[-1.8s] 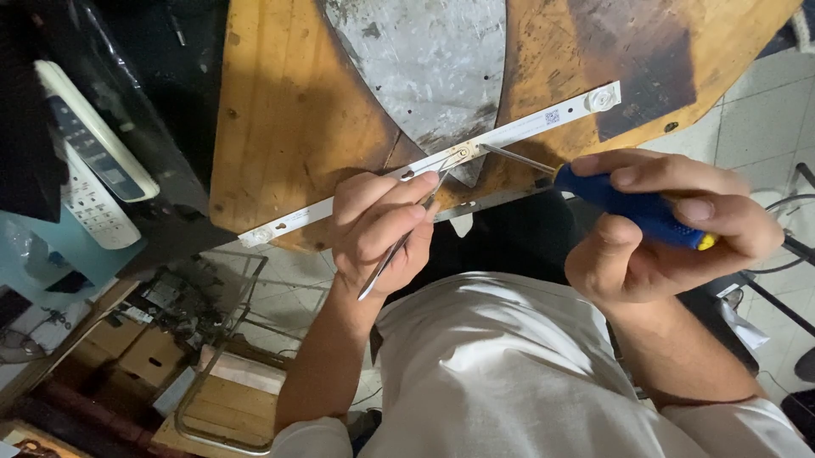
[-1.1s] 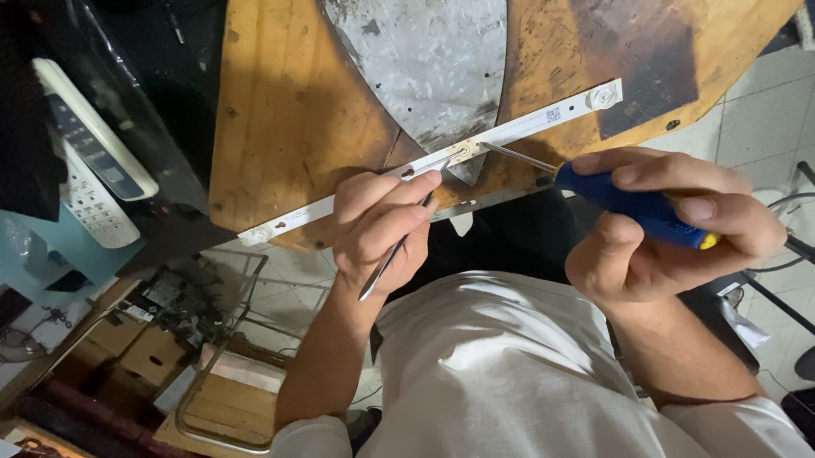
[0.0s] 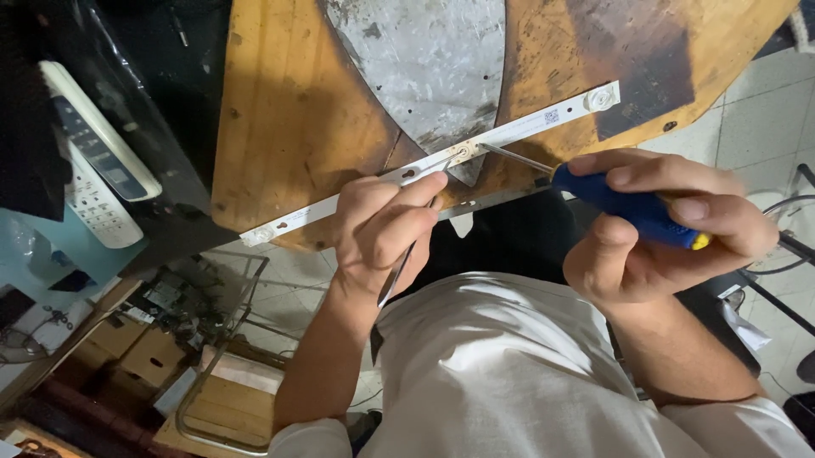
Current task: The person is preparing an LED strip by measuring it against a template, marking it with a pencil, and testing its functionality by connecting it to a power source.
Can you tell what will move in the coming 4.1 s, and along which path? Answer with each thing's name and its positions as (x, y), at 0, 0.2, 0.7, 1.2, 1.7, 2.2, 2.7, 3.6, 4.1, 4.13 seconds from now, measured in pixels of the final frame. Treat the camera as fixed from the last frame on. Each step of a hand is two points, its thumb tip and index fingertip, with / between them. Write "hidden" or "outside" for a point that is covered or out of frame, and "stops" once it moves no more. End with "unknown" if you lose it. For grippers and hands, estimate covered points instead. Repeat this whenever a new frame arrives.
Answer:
short white LED strip: (434, 162) (434, 162) (434, 163) (433, 162) (429, 163) (386, 182) (359, 194) stops
blue and yellow screwdriver: (602, 196) (629, 196) (765, 178) (647, 121) (645, 118) (599, 145) (578, 158) stops
metal tweezers: (410, 242) (411, 245) (408, 246) (406, 242) (402, 245) (364, 256) (339, 265) stops
left hand: (425, 191)/(427, 217) (422, 188)/(427, 220) (423, 190)/(426, 219) (422, 187)/(425, 215) (417, 191)/(419, 217) (380, 206)/(383, 231) (359, 215)/(355, 242) stops
right hand: (620, 224)/(685, 212) (663, 226)/(725, 216) (740, 116)/(721, 144) (594, 117)/(605, 74) (589, 106)/(603, 82) (538, 135)/(555, 107) (523, 139)/(534, 124) (528, 142)/(540, 125) stops

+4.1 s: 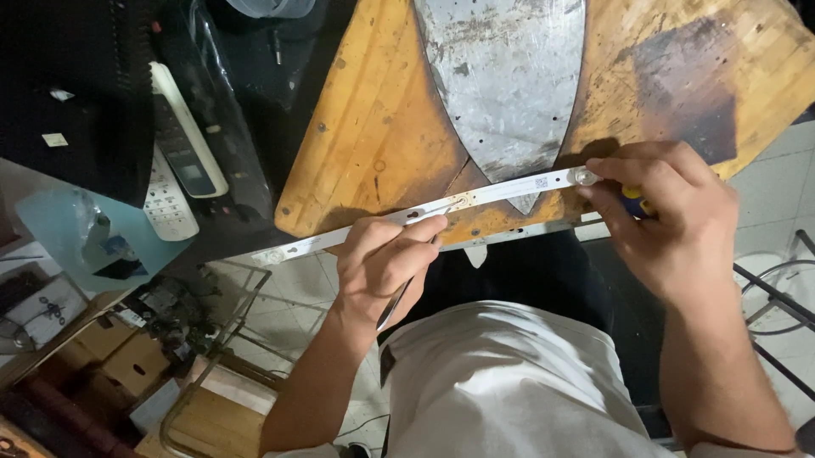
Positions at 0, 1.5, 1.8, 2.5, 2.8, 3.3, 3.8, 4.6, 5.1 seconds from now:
short white LED strip: (427, 210) (424, 212) (424, 211) (423, 210) (424, 210) (424, 210) (434, 237) (515, 391) (614, 437)
blue and yellow screwdriver: (635, 200) (637, 200) (634, 199) (634, 198) (633, 198) (635, 199) (656, 227) outside outside
metal tweezers: (410, 275) (410, 275) (408, 275) (406, 273) (407, 273) (406, 275) (259, 338) outside outside
left hand: (427, 229)/(428, 254) (425, 230)/(430, 253) (426, 228)/(427, 253) (427, 224)/(426, 253) (427, 229)/(426, 253) (421, 229)/(427, 251) (284, 313)/(275, 316) (283, 424)/(254, 402) outside
right hand: (582, 181)/(599, 167) (583, 181)/(598, 169) (585, 180)/(597, 167) (582, 181)/(596, 167) (582, 181)/(597, 167) (583, 182)/(597, 168) (593, 215)/(610, 198) (761, 379)/(789, 363) outside

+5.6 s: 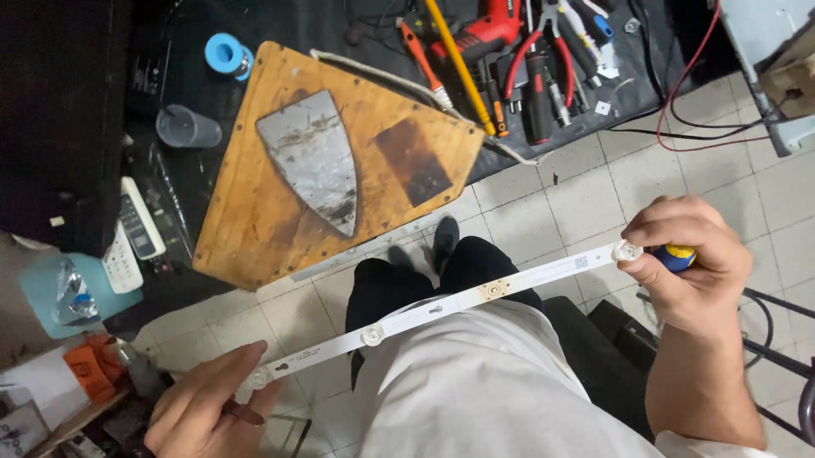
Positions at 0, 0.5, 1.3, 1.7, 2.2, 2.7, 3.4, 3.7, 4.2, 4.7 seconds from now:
short white LED strip: (439, 308) (489, 293) outside outside (738, 30) stops
blue and yellow screwdriver: (674, 256) (767, 282) outside outside outside outside stops
metal tweezers: (242, 411) (310, 347) (660, 76) outside outside outside outside outside outside outside
left hand: (275, 368)/(253, 350) (347, 323)/(341, 298) (772, 24)/(776, 2) outside outside outside outside outside outside outside
right hand: (617, 258)/(634, 240) (702, 265)/(720, 254) outside outside outside outside outside outside outside outside

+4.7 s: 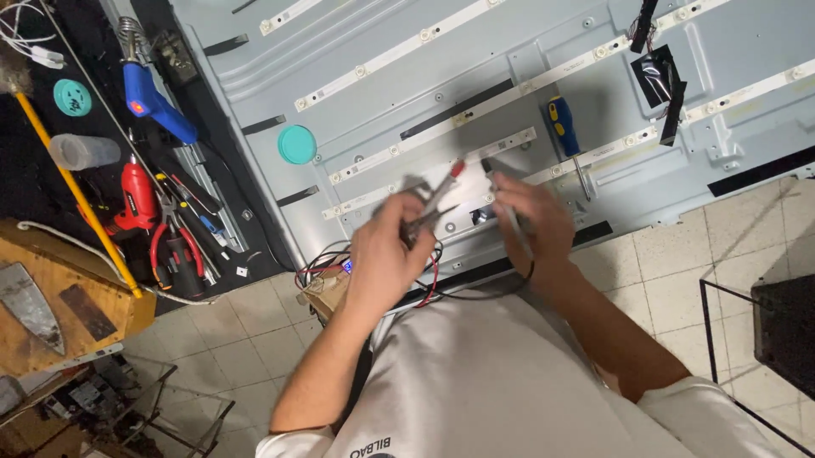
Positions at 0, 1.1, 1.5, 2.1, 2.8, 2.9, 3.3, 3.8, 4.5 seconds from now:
metal tweezers: (430, 218) (395, 207) (429, 194) (434, 198) (435, 198) (435, 198) (434, 197) (426, 191) (229, 275)
red-tipped test probe: (439, 191) (514, 199) (493, 201) (484, 201) (483, 200) (483, 200) (484, 199) (482, 199) (404, 220)
black-tipped test probe: (502, 197) (398, 186) (426, 185) (429, 186) (428, 186) (428, 187) (429, 186) (421, 183) (266, 230)
left hand: (427, 229)/(423, 209) (394, 226)/(394, 197) (419, 206)/(424, 194) (422, 211)/(427, 193) (423, 212)/(428, 195) (422, 212)/(428, 195) (422, 211)/(427, 194) (415, 206)/(417, 192) (235, 237)/(257, 241)
right hand: (495, 204)/(495, 196) (508, 198)/(502, 191) (487, 212)/(486, 208) (478, 214)/(476, 212) (478, 211)/(476, 209) (478, 210)/(476, 208) (478, 209)/(475, 207) (478, 210)/(474, 206) (399, 236)/(390, 229)

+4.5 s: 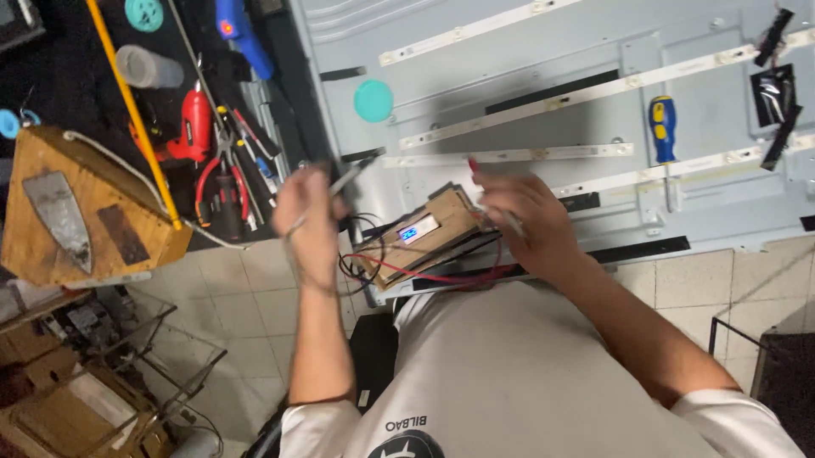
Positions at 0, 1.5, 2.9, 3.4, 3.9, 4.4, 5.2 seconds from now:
metal tweezers: (301, 219) (321, 174) (344, 169) stops
red-tipped test probe: (494, 195) (412, 186) stops
black-tipped test probe: (344, 179) (360, 154) (358, 149) stops
left hand: (316, 180)/(330, 190) (340, 150)/(356, 148) (365, 163)/(375, 165) (365, 163)/(373, 163) (363, 160)/(372, 169) stops
right hand: (491, 209)/(481, 200) (403, 186)/(392, 179) (398, 189)/(388, 185) (399, 189)/(387, 183) (400, 191)/(389, 184) (405, 205)/(392, 187) (410, 206)/(397, 190)

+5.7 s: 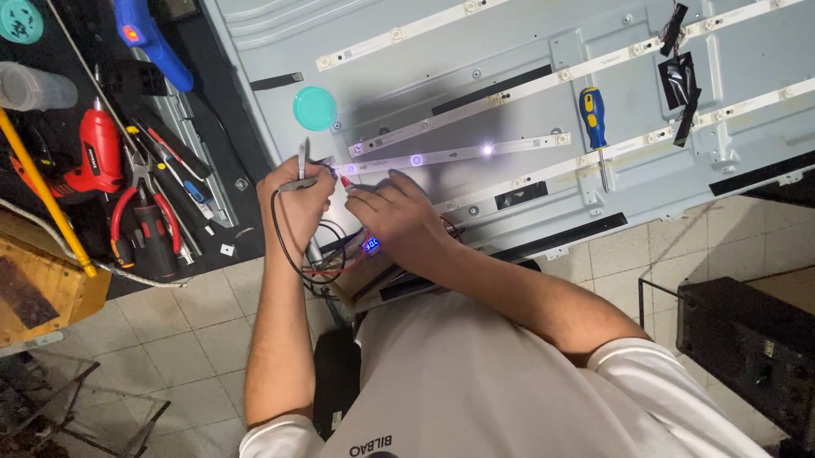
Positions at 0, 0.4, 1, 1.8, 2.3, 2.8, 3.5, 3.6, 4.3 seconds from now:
short white LED strip: (452, 155) (452, 155) (452, 155) (452, 155) (452, 155) (459, 149) (468, 133) (470, 132) (149, 315)
metal tweezers: (297, 186) (292, 183) (286, 182) (305, 220) (227, 241) (258, 233) (353, 156) (352, 164) (16, 415)
red-tipped test probe: (358, 193) (353, 195) (347, 201) (413, 260) (475, 228) (475, 228) (475, 228) (475, 228) hidden
black-tipped test probe: (303, 163) (301, 160) (299, 158) (323, 216) (316, 199) stops
left hand: (322, 177)/(326, 181) (328, 176)/(324, 173) (322, 167)/(319, 169) (331, 216)/(328, 199) (243, 240)/(238, 225) (263, 230)/(257, 219) (353, 170)/(347, 158) (347, 174)/(343, 159) (23, 418)/(8, 416)
right hand: (359, 208)/(351, 202) (357, 213)/(351, 206) (360, 214)/(350, 211) (423, 250)/(420, 237) (551, 177)/(554, 169) (575, 138)/(576, 123) (591, 118)/(592, 106) (596, 115)/(595, 104) (201, 290)/(192, 282)

